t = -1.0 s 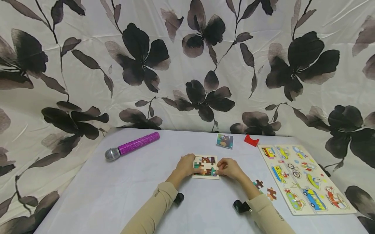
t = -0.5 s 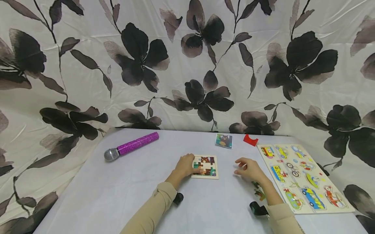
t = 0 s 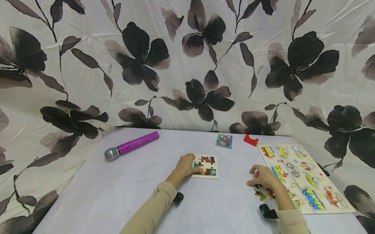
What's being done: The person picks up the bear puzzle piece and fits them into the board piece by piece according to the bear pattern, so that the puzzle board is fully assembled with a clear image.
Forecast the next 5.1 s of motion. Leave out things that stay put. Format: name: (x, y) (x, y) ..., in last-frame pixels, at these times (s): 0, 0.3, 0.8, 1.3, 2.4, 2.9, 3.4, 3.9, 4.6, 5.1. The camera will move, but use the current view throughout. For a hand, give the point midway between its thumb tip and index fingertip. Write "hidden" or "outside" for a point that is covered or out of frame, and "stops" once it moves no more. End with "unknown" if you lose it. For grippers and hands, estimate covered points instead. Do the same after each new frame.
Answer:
teal and brown jigsaw piece: (258, 186) (256, 184) (257, 184) (246, 154) (225, 141) (220, 143) (219, 145) (221, 147) (210, 161) (211, 165)
right hand: (242, 177) (243, 180) (249, 182) (241, 154) (220, 141) (214, 143) (214, 144) (213, 144) (203, 159) (203, 164)

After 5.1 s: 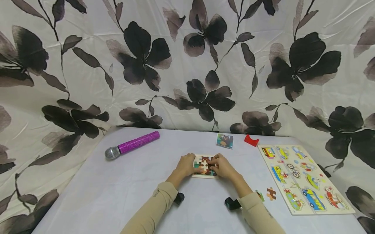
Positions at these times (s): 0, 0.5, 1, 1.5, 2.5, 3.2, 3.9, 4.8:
left hand: (194, 164) (194, 164) (196, 162) (202, 166) (204, 165) (206, 164) (206, 166) (206, 167)

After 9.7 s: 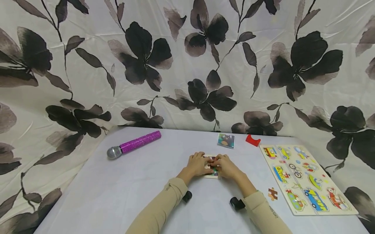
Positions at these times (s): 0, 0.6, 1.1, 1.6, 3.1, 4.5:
brown and orange jigsaw piece: (273, 194) (273, 194) (273, 194) (273, 194) (273, 194) (260, 170)
left hand: (207, 165) (208, 165) (205, 171) (207, 168) (197, 165) (193, 164)
right hand: (207, 166) (207, 166) (208, 164) (208, 165) (210, 166) (251, 166)

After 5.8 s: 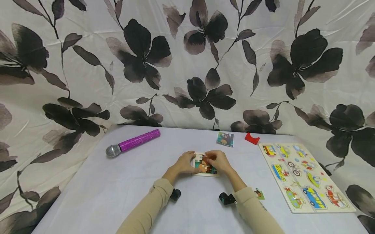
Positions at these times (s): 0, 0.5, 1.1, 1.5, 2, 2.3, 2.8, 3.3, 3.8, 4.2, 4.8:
right hand: (200, 156) (198, 160) (198, 163) (198, 163) (198, 163) (197, 163) (197, 160) (199, 160) (198, 163) (200, 165) (229, 169)

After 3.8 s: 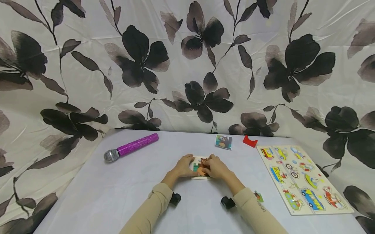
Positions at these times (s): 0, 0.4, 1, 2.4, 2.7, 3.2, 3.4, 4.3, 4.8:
green corner jigsaw piece: (258, 197) (258, 197) (258, 197) (235, 157) (226, 152) (210, 149) (208, 150) (200, 153) (197, 160)
right hand: (197, 167) (199, 168) (227, 172) (229, 152) (221, 148) (207, 146) (203, 147) (194, 150) (191, 158)

